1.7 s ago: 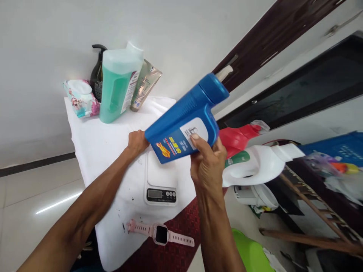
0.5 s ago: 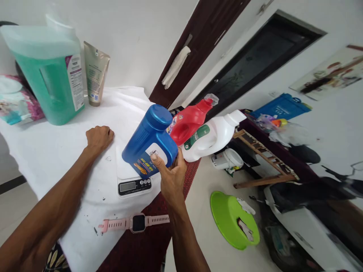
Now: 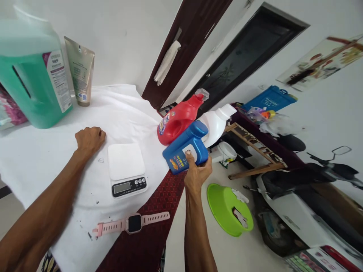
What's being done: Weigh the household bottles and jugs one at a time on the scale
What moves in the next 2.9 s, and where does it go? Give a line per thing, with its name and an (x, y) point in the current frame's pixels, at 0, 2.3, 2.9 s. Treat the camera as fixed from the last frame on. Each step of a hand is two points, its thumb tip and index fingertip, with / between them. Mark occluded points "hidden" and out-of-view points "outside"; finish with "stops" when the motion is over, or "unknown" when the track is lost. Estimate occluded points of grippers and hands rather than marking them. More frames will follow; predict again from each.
blue plastic jug: (186, 149) (178, 149) (178, 149)
translucent jug of green detergent: (33, 76) (127, 103) (151, 132)
right hand: (188, 150)/(195, 154) (138, 111)/(144, 141) (174, 150)/(166, 165)

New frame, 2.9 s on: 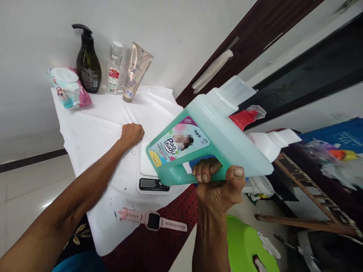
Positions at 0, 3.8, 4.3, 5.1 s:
translucent jug of green detergent: (203, 138) (225, 115) stops
beige squeeze tube: (137, 72) (194, 138) (199, 144) (192, 138)
right hand: (235, 163)/(212, 175) (193, 135)/(196, 139) (191, 147)/(199, 136) (216, 205)/(200, 211)

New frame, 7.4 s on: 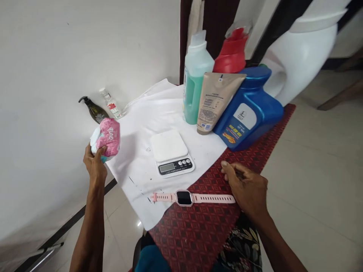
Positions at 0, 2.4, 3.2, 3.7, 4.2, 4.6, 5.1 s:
pink wet wipes pack: (106, 138) (175, 100) stops
dark pump bottle: (95, 111) (95, 111) (108, 126) (165, 123) (171, 121) (176, 123) (222, 119)
left hand: (105, 146)/(98, 139) (107, 108)/(82, 107) (120, 129)/(106, 126) (179, 135)/(161, 122) (183, 134)/(160, 111) (193, 135)/(172, 120) (236, 136)/(217, 117)

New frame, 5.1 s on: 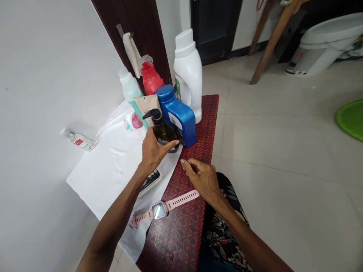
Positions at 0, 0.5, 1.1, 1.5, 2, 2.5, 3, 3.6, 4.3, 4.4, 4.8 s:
dark pump bottle: (163, 131) (165, 133) (165, 133) (165, 133) (165, 133) (165, 133) (165, 133) (165, 133) (165, 133) (166, 133) (155, 132)
small clear bottle with white cap: (78, 140) (78, 140) (79, 141) (80, 166) (107, 157) (122, 157) (123, 156) (128, 124) (131, 122) stops
left hand: (177, 141)/(159, 130) (115, 142)/(98, 138) (88, 142)/(79, 143) (89, 167)/(82, 167) (121, 166)/(112, 153) (135, 169)/(118, 152) (128, 171)/(105, 156) (136, 129)/(128, 133) (152, 130)/(138, 121) (167, 131)/(154, 123) (157, 123)/(150, 125)
right hand: (182, 160)/(188, 175) (179, 163)/(185, 174) (174, 162)/(183, 172) (176, 163)/(183, 174) (179, 163)/(183, 175) (179, 163)/(184, 175) (180, 163)/(185, 175) (182, 161)/(187, 175) stops

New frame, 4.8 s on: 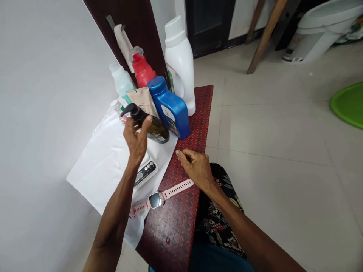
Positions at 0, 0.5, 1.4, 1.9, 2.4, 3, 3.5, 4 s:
dark pump bottle: (149, 125) (110, 146) (111, 148) (104, 150) (81, 153) (64, 155) (60, 157) (60, 157)
small clear bottle with white cap: (121, 113) (121, 113) (121, 113) (121, 113) (121, 113) (121, 113) (121, 113) (119, 120)
pink smartwatch: (156, 199) (156, 199) (156, 199) (156, 199) (156, 199) (158, 200) (160, 222) (160, 219)
left hand: (149, 115)/(143, 118) (107, 137)/(103, 141) (112, 164)/(103, 159) (122, 152)/(103, 153) unknown
right hand: (177, 151)/(182, 164) (175, 152)/(180, 164) (174, 153)/(180, 166) (173, 153)/(179, 165) (170, 156)/(179, 164) (162, 202)/(157, 195) (171, 225)/(154, 216) (161, 214)/(151, 215)

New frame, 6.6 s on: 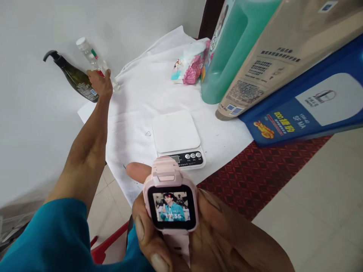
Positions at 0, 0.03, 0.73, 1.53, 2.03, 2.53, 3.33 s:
beige squeeze tube: (275, 60) (275, 60) (275, 60) (276, 58) (269, 34) (159, 101) (173, 95)
pink smartwatch: (171, 206) (173, 206) outside (177, 206) (188, 189) (186, 199) (186, 199)
left hand: (114, 67)/(99, 73) (115, 66)/(98, 73) (155, 81)/(130, 54) (297, 79)/(256, 54) (306, 59)/(257, 30) (186, 118)/(157, 89) (188, 129)/(166, 103)
right hand: (196, 173)/(128, 189) (199, 173)/(130, 188) outside/(153, 270) (172, 208)/(167, 213) (179, 188)/(185, 182) (204, 185)/(205, 173) (225, 143)/(226, 154)

